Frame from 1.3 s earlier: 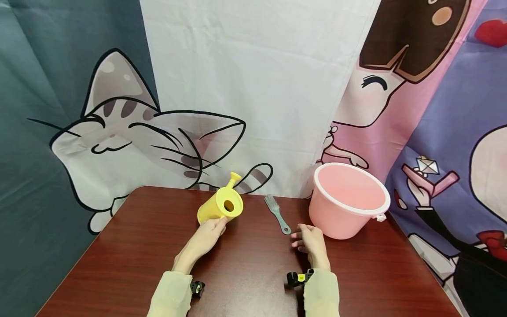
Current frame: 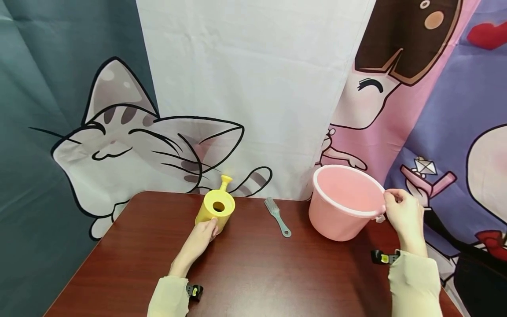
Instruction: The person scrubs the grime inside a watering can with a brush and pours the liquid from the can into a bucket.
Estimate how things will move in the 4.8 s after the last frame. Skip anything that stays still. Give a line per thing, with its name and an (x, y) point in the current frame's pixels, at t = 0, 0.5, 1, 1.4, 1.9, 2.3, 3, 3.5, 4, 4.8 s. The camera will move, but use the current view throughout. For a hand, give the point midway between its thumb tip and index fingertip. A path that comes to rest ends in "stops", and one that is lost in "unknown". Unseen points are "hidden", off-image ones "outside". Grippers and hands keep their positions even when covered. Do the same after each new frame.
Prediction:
yellow watering can: (215, 210) (215, 210) (218, 212) (219, 207) (233, 200) (253, 191) (290, 176) (305, 168) (316, 163) (328, 160)
left hand: (213, 229) (213, 228) (212, 228) (213, 222) (227, 216) (248, 207) (289, 195) (309, 188) (324, 183) (329, 186)

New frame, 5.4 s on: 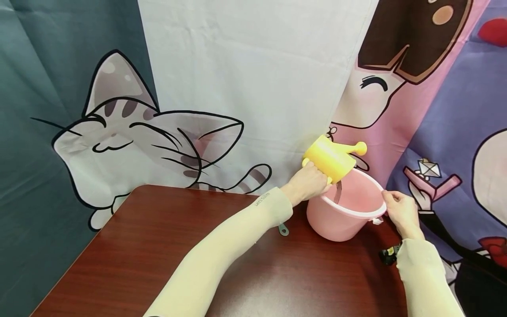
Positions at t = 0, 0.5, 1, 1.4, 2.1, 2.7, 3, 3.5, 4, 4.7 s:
yellow watering can: (330, 158) (336, 158) (340, 157) (348, 163) (352, 164) (360, 167) (361, 166) (357, 164) (355, 161) (336, 149)
left hand: (325, 185) (328, 183) (323, 179) (325, 174) (329, 172) (333, 172) (335, 171) (332, 171) (329, 168) (328, 176)

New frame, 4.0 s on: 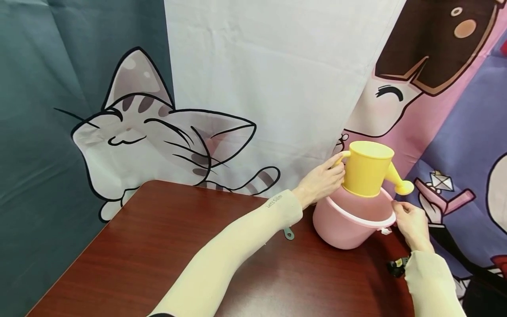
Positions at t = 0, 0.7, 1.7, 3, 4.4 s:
yellow watering can: (368, 169) (348, 156) (304, 178) (202, 200) (192, 202)
left hand: (341, 174) (339, 182) (298, 199) (197, 213) (187, 211)

